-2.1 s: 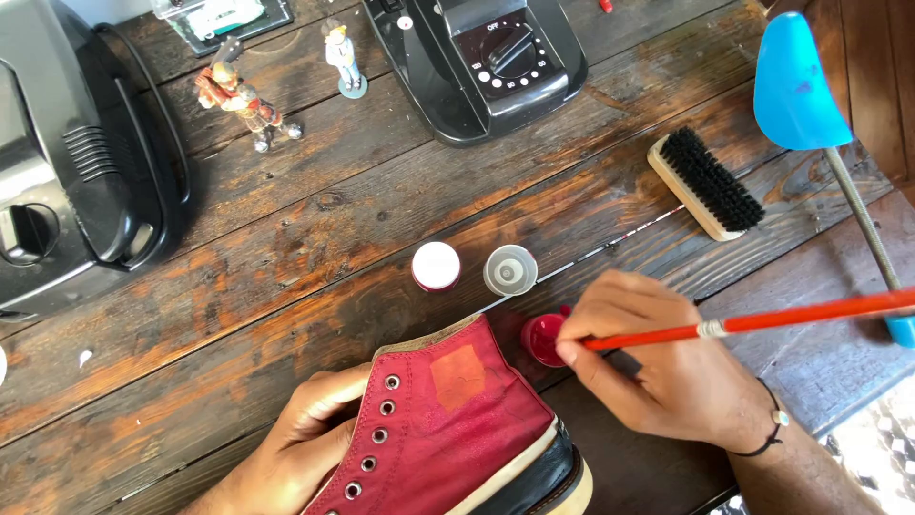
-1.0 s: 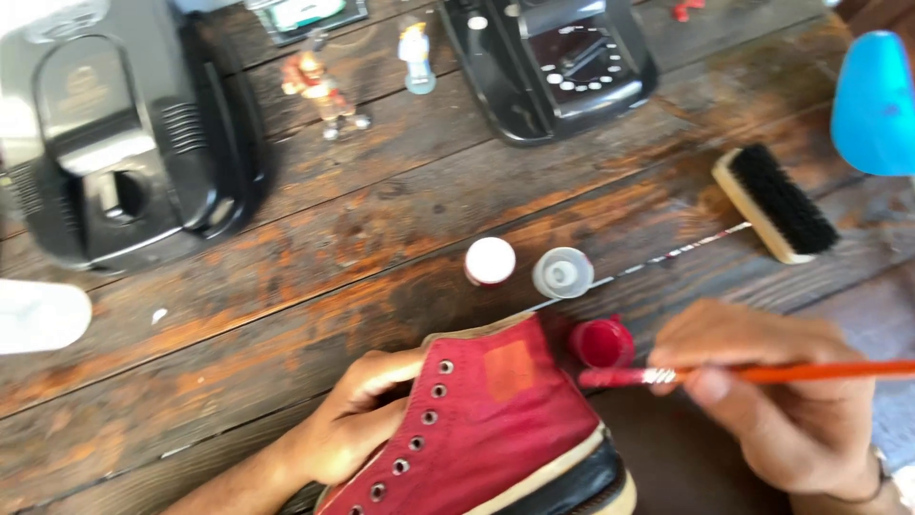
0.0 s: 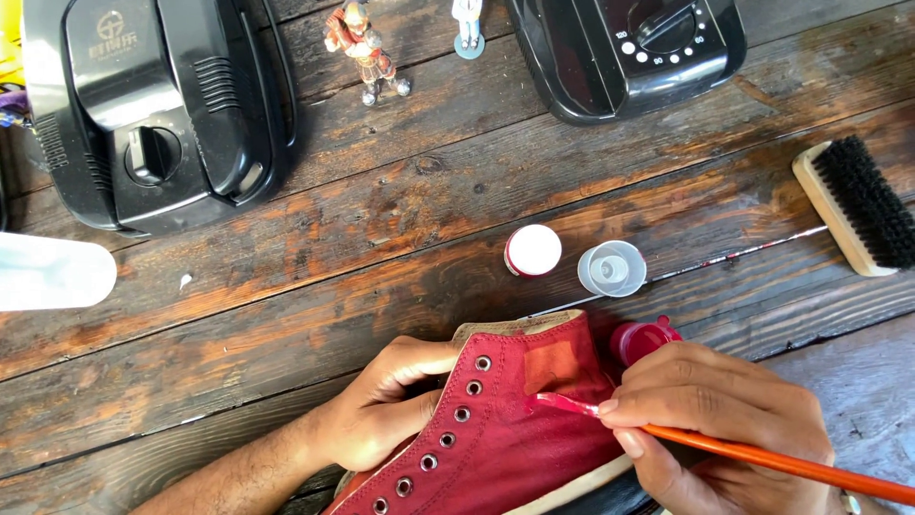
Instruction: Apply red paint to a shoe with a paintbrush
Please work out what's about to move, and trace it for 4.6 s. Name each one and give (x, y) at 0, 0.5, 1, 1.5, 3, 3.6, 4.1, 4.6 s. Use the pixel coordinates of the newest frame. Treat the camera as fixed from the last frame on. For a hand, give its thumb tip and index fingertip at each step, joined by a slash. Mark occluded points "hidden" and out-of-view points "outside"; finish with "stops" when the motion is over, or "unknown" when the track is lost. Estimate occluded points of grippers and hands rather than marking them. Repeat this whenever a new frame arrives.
red high-top sneaker: (503, 436) (502, 434) (504, 433) (506, 435) (513, 435) (514, 437) (527, 436) (531, 436)
orange-handled paintbrush: (741, 451) (727, 479) (713, 480) (746, 463) (773, 452) (780, 418) (859, 377) (896, 367)
left hand: (468, 391)/(496, 404) (470, 391)/(489, 409) (473, 391)/(505, 400) (473, 390)/(501, 405) (474, 393)/(504, 404) (476, 394)/(523, 377) (481, 391)/(532, 385) (486, 391)/(526, 393)
right hand: (614, 417)/(604, 413) (612, 445)/(604, 439) (631, 440)/(619, 433) (650, 411)/(645, 410) (652, 403)/(643, 386) (652, 367)/(632, 351) (752, 351)/(731, 357) (734, 349)/(717, 362)

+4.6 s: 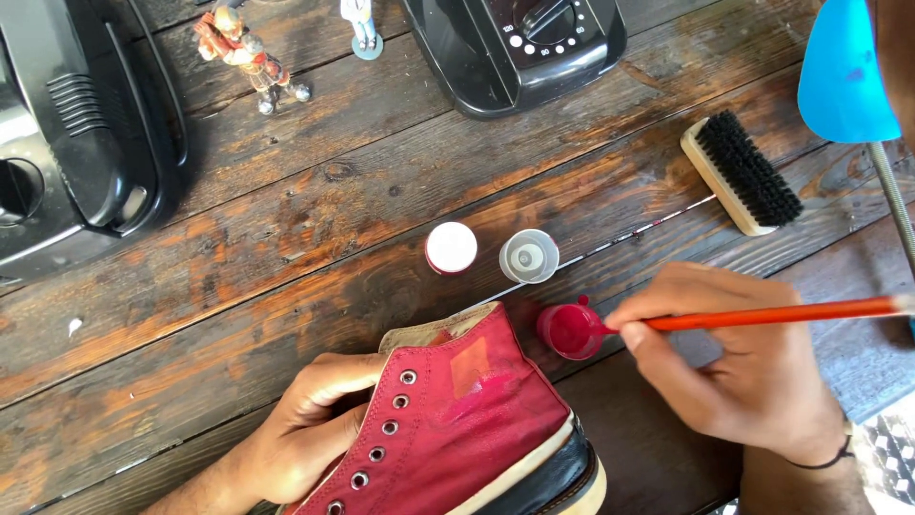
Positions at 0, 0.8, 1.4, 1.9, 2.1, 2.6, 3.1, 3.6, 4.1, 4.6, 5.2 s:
red high-top sneaker: (450, 433) (422, 447) stops
orange-handled paintbrush: (755, 316) (611, 453) (628, 439) (628, 433) (631, 428) (641, 382) (634, 383) (638, 364) (634, 360) (636, 388) (630, 420)
left hand: (398, 397)/(445, 391) (384, 405)/(415, 416) (384, 406)/(421, 409) (380, 407)/(418, 412) (384, 406)/(419, 410) (385, 399)/(401, 420) (383, 398)/(403, 420) (386, 397)/(400, 424) (383, 399)/(406, 420) stops
right hand: (628, 319)/(616, 334) (523, 439)/(500, 423) (535, 432)/(518, 404) (530, 403)/(510, 391) (537, 397)/(518, 392) (549, 383)/(539, 376) (537, 384)/(527, 383) (539, 355)/(525, 351) (547, 351)/(538, 336) (536, 388)/(514, 376) (504, 414)/(487, 391)

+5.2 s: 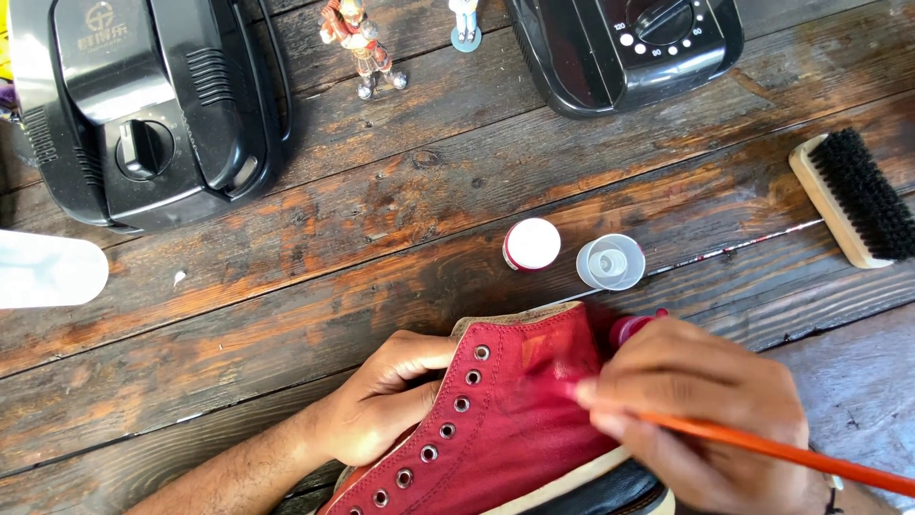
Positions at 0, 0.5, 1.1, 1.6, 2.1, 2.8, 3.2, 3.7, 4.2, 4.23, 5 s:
red high-top sneaker: (505, 431) (504, 429) (522, 424) (523, 425) (520, 431) (503, 434) (503, 435) (516, 428) (523, 424) (522, 424) (504, 429)
orange-handled paintbrush: (743, 441) (697, 458) (864, 359) (871, 324) (823, 331) (748, 386) (740, 415) (829, 353) (879, 297) (877, 299) (718, 383)
left hand: (472, 381)/(488, 402) (472, 381)/(481, 404) (481, 381)/(480, 411) (479, 383)/(488, 412) (478, 383)/(483, 410) (469, 383)/(473, 414) (469, 383)/(476, 414) (472, 381)/(463, 411) (484, 383)/(484, 417) (483, 383)/(486, 416) (468, 383)/(466, 414)
right hand: (596, 414)/(579, 389) (596, 433)/(585, 416) (739, 336)/(721, 355) (732, 312)/(725, 341) (750, 328)/(723, 337) (625, 356)/(618, 349) (592, 383)/(590, 368) (739, 346)/(724, 342) (678, 328)/(684, 337) (687, 326)/(692, 338) (638, 378)/(626, 365)

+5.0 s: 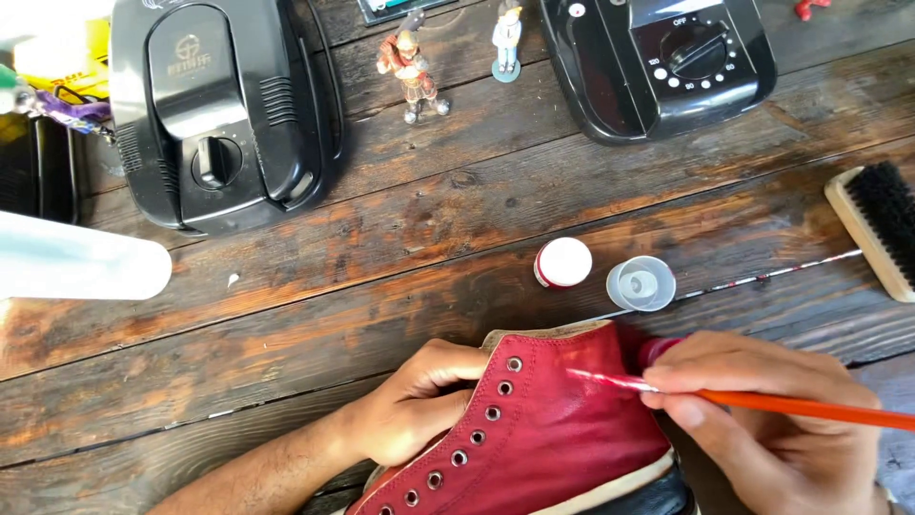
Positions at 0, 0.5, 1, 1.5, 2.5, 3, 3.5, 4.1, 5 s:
red high-top sneaker: (536, 436) (534, 439) (531, 438) (556, 434) (536, 437) (536, 439) (535, 439) (534, 439) (528, 441)
orange-handled paintbrush: (751, 402) (752, 404) (762, 400) outside (819, 389) (804, 392) (802, 381) (802, 399) (793, 425)
left hand: (503, 390)/(499, 421) (502, 393)/(507, 419) (503, 392)/(513, 416) (528, 392)/(529, 430) (508, 392)/(502, 422) (507, 394)/(506, 421) stops
right hand: (670, 394)/(657, 381) (656, 397)/(635, 377) (652, 381)/(631, 367) (745, 350)/(731, 365) (707, 385)/(693, 371) (688, 377)/(670, 371) (689, 357)/(666, 356) (679, 386)/(655, 376) (672, 422)/(648, 410)

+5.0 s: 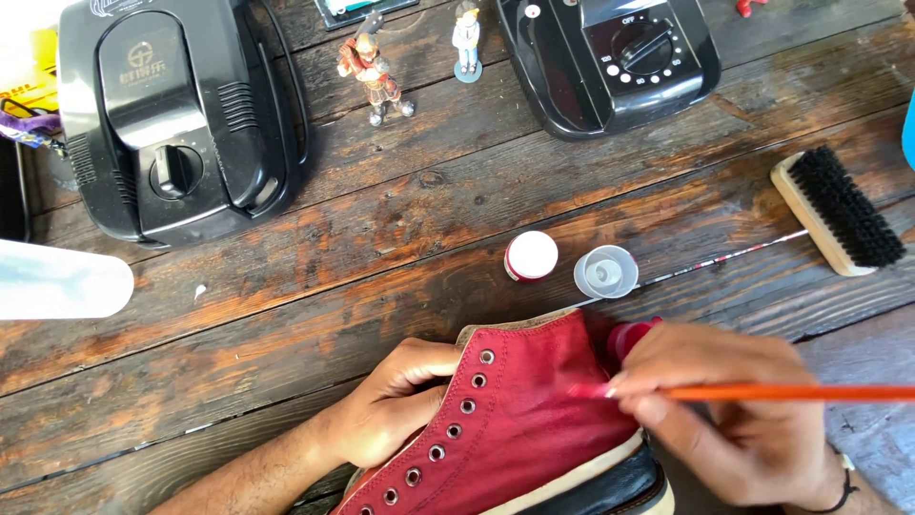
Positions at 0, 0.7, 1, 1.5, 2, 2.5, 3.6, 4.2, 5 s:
red high-top sneaker: (508, 432) (495, 451) outside outside outside outside outside outside (437, 453)
orange-handled paintbrush: (746, 392) (834, 338) (835, 349) outside outside outside outside outside (911, 368)
left hand: (477, 388)/(484, 413) (481, 427)/(520, 415) outside outside outside outside/(207, 502) outside outside/(277, 497) (257, 481)/(193, 404)
right hand: (638, 399)/(616, 390) (803, 346)/(770, 324) (830, 352)/(800, 334) (876, 370)/(844, 362) (803, 371)/(760, 380) (781, 391)/(740, 398) (821, 354)/(776, 359) (828, 483)/(777, 461) (828, 360)/(786, 337)

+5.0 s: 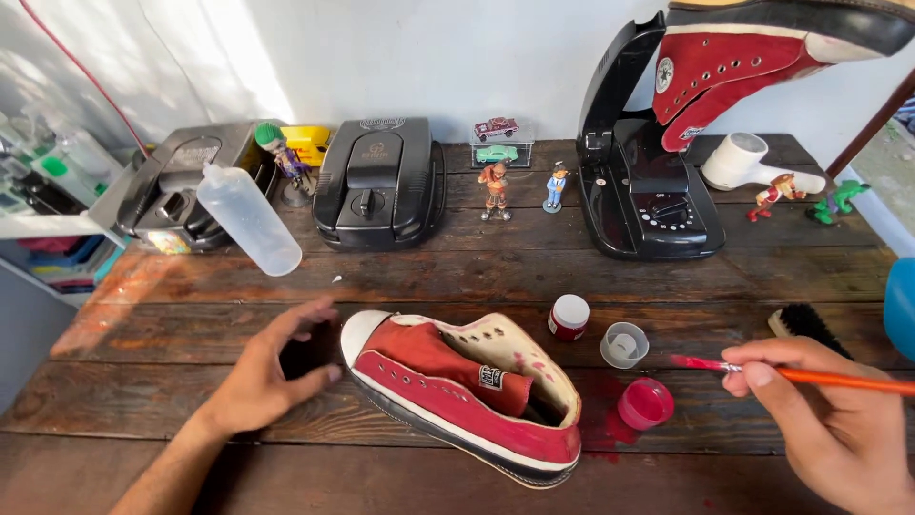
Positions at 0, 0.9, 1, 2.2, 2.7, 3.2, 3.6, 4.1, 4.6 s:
red high-top sneaker: (465, 395) (491, 352) (491, 352) (491, 352) (446, 340) (459, 374) (455, 336) (448, 338) (452, 345)
orange-handled paintbrush: (808, 376) (820, 373) (831, 375) (753, 375) (747, 371) (799, 366) (799, 351) (893, 331) (855, 329)
left hand: (336, 373)/(331, 301) (407, 366)/(381, 274) (428, 407)/(408, 415) (488, 509)/(467, 505) (479, 403)/(451, 398) (467, 357)/(472, 376) (462, 269)/(461, 297) (456, 261)/(431, 301) (459, 255)/(441, 310)
right hand: (753, 365)/(730, 355) (747, 350)/(734, 338) (758, 353)/(744, 340) (715, 360)/(696, 355) (715, 358)/(697, 352) (715, 357)/(694, 354) (721, 348)/(702, 346) (724, 351)/(707, 343) (674, 377)/(661, 381)

